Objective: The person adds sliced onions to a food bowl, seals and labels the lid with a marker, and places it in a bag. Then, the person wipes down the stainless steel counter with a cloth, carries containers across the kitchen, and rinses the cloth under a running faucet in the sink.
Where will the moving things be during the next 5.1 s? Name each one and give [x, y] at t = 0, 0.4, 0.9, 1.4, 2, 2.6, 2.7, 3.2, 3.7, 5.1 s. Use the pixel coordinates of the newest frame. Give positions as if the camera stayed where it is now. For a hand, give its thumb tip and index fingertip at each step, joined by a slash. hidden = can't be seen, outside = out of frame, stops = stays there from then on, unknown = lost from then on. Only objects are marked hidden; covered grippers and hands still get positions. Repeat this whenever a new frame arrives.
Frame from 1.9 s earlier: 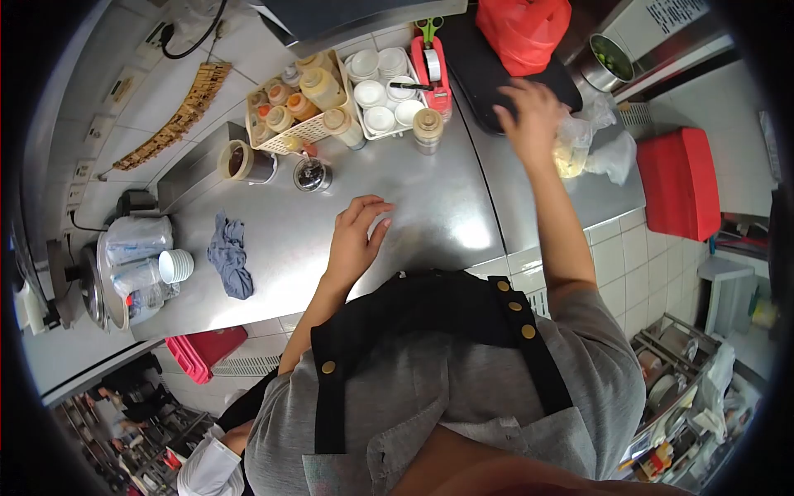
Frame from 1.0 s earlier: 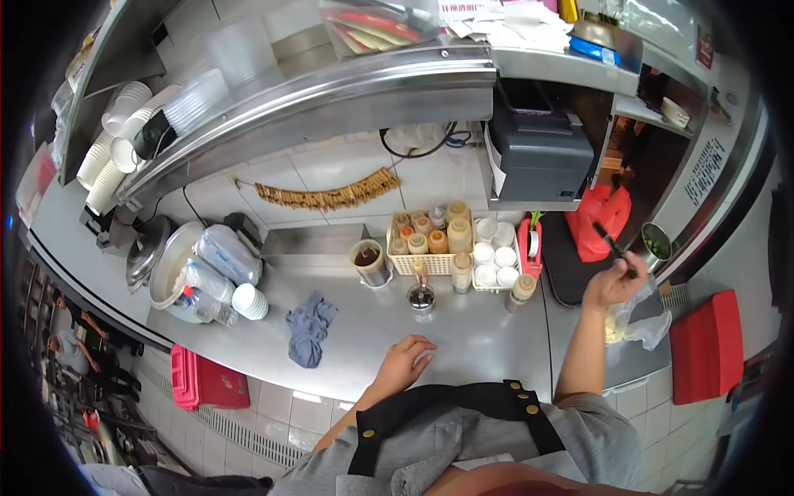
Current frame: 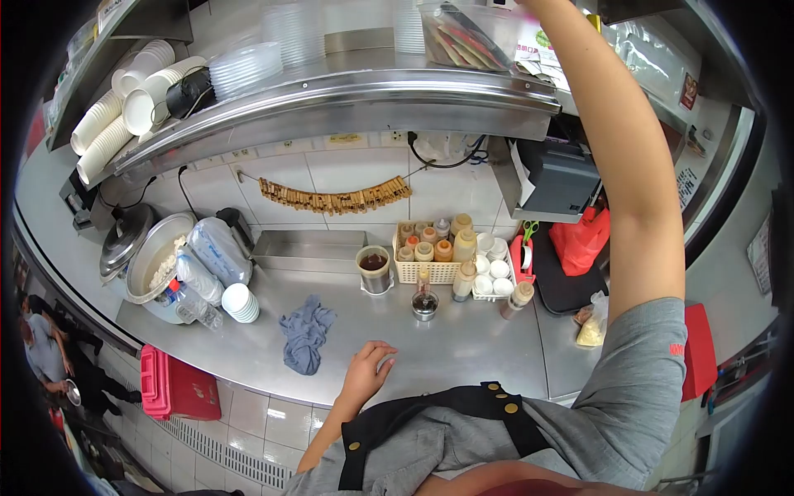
black marker: [523, 242] [428, 236] [448, 262] hidden hidden hidden hidden hidden hidden hidden
larger blue cloth: [301, 348] [301, 348] [301, 348] [301, 348] [307, 352] [291, 327] [294, 323] [310, 342] [280, 350] [290, 351]
smaller blue cloth: [314, 315] [314, 315] [314, 315] [314, 315] [318, 313] [282, 282] [281, 280] [356, 312] [318, 314] [315, 313]
plastic tub of dark sauce: [373, 267] [373, 267] [373, 267] [373, 267] [373, 267] [373, 267] [373, 267] [370, 265] [371, 275] [491, 322]
white paper sheet: hidden hidden hidden hidden hidden hidden hidden hidden [350, 269] [375, 313]
left hand: [395, 361]/[397, 352] [422, 307]/[432, 277] [436, 288]/[438, 262] [336, 318]/[336, 309] [316, 323]/[300, 304] [280, 277]/[273, 270] [282, 276]/[273, 269] [349, 320]/[352, 309] [329, 305]/[317, 288] [370, 315]/[372, 311]
right hand: outside [446, 150]/[433, 145] [486, 246]/[462, 212] [433, 0]/outside [465, 248]/[472, 240] [416, 281]/[413, 269] [405, 294]/[401, 282] [360, 274]/[368, 235] [371, 287]/[371, 248] [478, 333]/[493, 305]

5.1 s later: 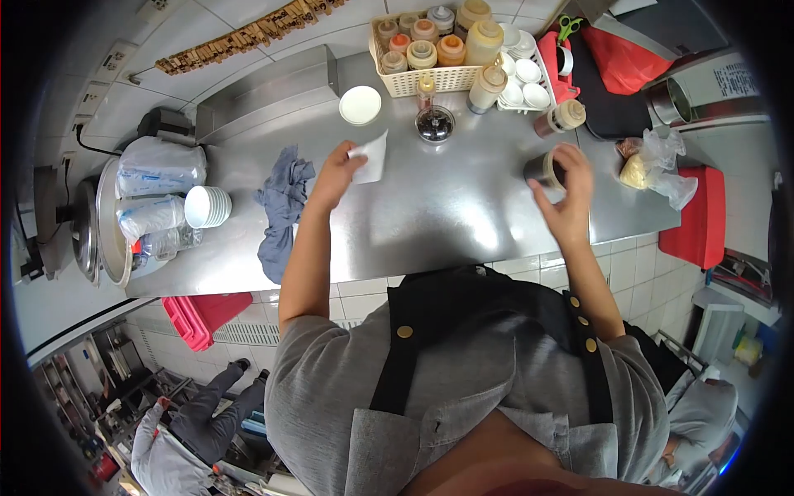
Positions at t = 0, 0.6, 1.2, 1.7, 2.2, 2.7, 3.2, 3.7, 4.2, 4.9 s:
plastic tub of dark sauce: [547, 172] [600, 189] stops
white paper sheet: [368, 159] [485, 203] [510, 207] [560, 174] [576, 172] [569, 178] [561, 197] [565, 194] [567, 161] [569, 162]
left hand: [363, 164]/[364, 156] [473, 193]/[472, 187] [521, 198]/[519, 189] [566, 164]/[559, 141] [577, 163]/[581, 151] [603, 169]/[603, 147] [588, 225]/[585, 197] [580, 203]/[572, 152] [571, 154]/[568, 137] [567, 164]/[570, 149]
right hand: [529, 187]/[554, 151] [525, 207]/[517, 208] [540, 258]/[552, 221] [596, 192]/[604, 189] [617, 197]/[624, 186] [596, 198]/[598, 192] [605, 208]/[599, 205] [610, 209]/[607, 204] [599, 183]/[601, 167] [595, 181]/[599, 164]

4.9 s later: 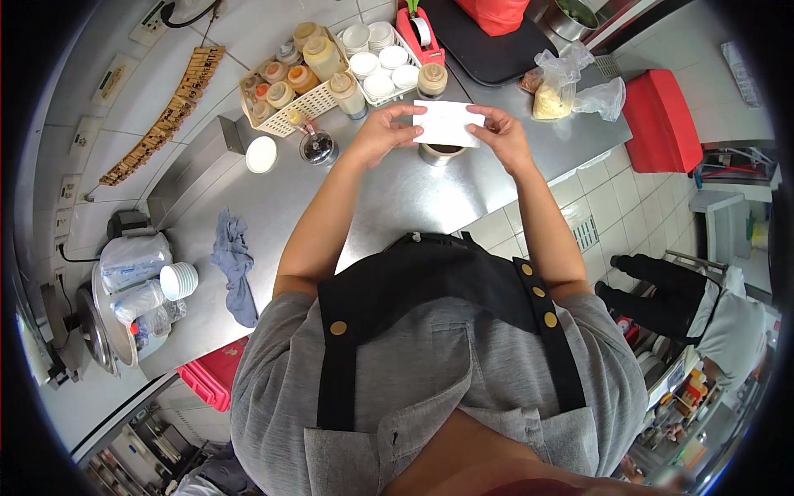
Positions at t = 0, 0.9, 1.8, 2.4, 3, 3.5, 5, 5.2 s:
plastic tub of dark sauce: [440, 150] [440, 150] [440, 150] [438, 152] [456, 143] [445, 138] [485, 102] [485, 102]
round white lid: [261, 154] [261, 154] [261, 146] [405, 114] [468, 134] [458, 131] [498, 91] [498, 91]
small glass jar with dark contents: [318, 148] [318, 148] [318, 148] [318, 148] [318, 148] [318, 148] [388, 136] [405, 133]
left hand: [422, 130]/[425, 113] [273, 120]/[269, 117] [238, 159]/[256, 113] [415, 140]/[384, 106] [476, 164]/[494, 121] [470, 160]/[483, 132] [324, 165]/[308, 149] [257, 194]/[249, 189]
right hand: [469, 131]/[468, 112] [493, 151]/[496, 127] [479, 177]/[480, 155] [451, 180]/[472, 143] [440, 165]/[456, 124] [445, 157]/[455, 120] [375, 156]/[391, 125] [302, 149]/[312, 118]

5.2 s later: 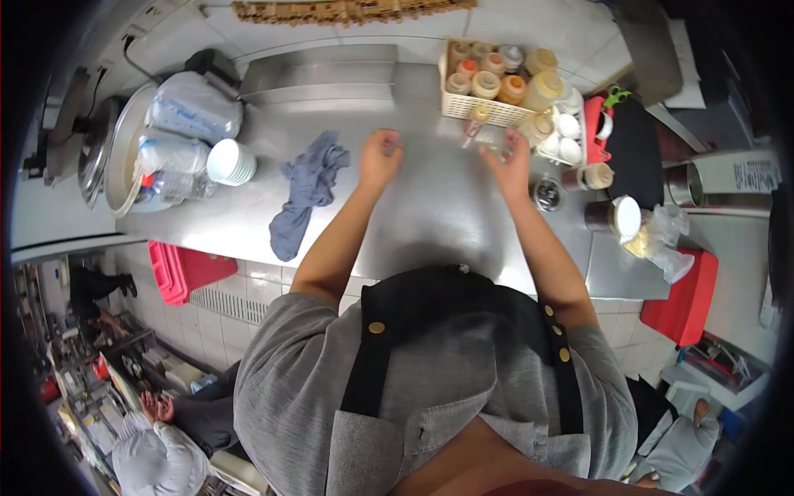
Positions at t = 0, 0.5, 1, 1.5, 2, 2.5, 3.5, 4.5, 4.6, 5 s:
larger blue cloth: [294, 221] [288, 220] [420, 208] [408, 240] [569, 337] [621, 365] [673, 345] [701, 363] [699, 369] [693, 391]
smaller blue cloth: [324, 156] [335, 153] [462, 179] [465, 187] [465, 187] [465, 187] hidden hidden hidden hidden
small bottle with yellow cap: [475, 124] [496, 133] [503, 142] [503, 142] [503, 142] hidden hidden hidden hidden hidden
left hand: [400, 150]/[395, 138] [336, 179]/[331, 161] [429, 168]/[433, 165] [425, 244]/[420, 215] [571, 334]/[576, 323] [628, 345]/[627, 349] [665, 348]/[666, 345] [696, 362]/[697, 363] [696, 357]/[696, 356] [700, 367]/[700, 368]
right hand: [484, 150]/[508, 133] [482, 131]/[504, 129] [482, 174]/[503, 163] [528, 290]/[538, 277] [542, 392]/[549, 386] [567, 410]/[576, 410] [603, 426]/[598, 427] outside outside [682, 471]/[681, 474]

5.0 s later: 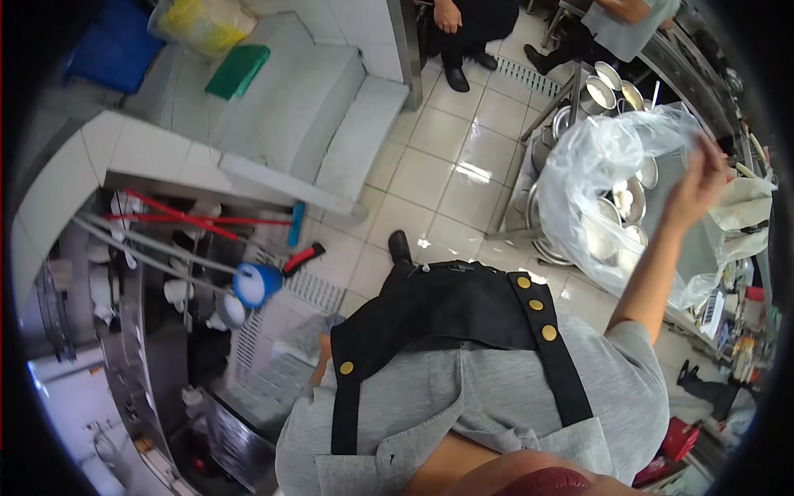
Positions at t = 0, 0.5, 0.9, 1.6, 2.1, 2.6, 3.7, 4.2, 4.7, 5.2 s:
larger blue cloth: [367, 276] [342, 150] [349, 126] [316, 119] [277, 171] [328, 245] [205, 301] [238, 368] [242, 395] [173, 435]
left hand: [344, 326]/[341, 319] [339, 148]/[339, 142] [354, 117]/[350, 116] [316, 122]/[322, 114] [281, 175]/[278, 170] [324, 255]/[323, 262] [208, 304]/[209, 304] [241, 370]/[243, 371] [236, 392]/[245, 394] [172, 442]/[173, 436]
right hand: [685, 152]/[699, 146] [483, 237]/[493, 234] [555, 164]/[569, 175] [593, 96]/[614, 108] [368, 32]/[377, 23] [328, 85]/[327, 80] [260, 242]/[264, 236] [186, 289]/[189, 286] [149, 361]/[150, 360] [139, 372]/[140, 371]

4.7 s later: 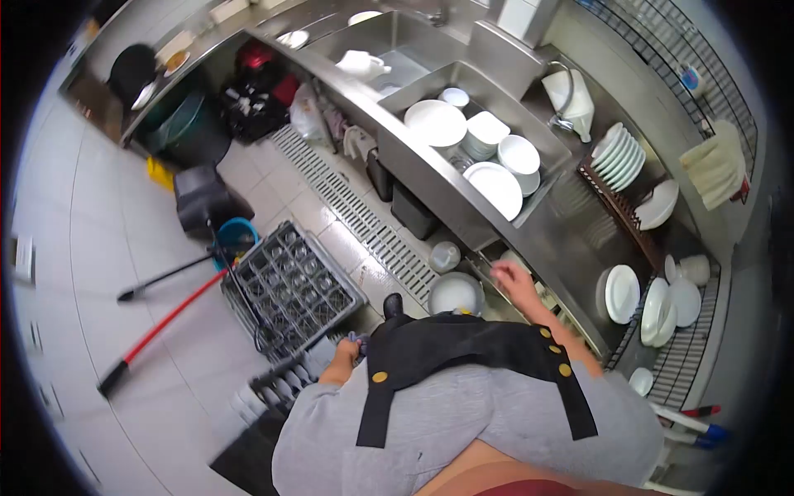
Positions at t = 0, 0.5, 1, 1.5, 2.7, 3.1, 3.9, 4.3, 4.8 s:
larger blue cloth: [356, 343] [310, 166] [395, 41] [419, 34] [389, 7] [395, 8] [402, 3] stops
left hand: [363, 341]/[355, 342] [295, 155]/[307, 152] [382, 37]/[394, 32] [435, 21]/[430, 13] outside outside outside outside outside
right hand: [497, 273]/[494, 266] [472, 152]/[470, 151] [428, 47]/[406, 51] [419, 25]/[420, 31] outside outside [414, 5]/[408, 3] outside [403, 4]/[417, 1]

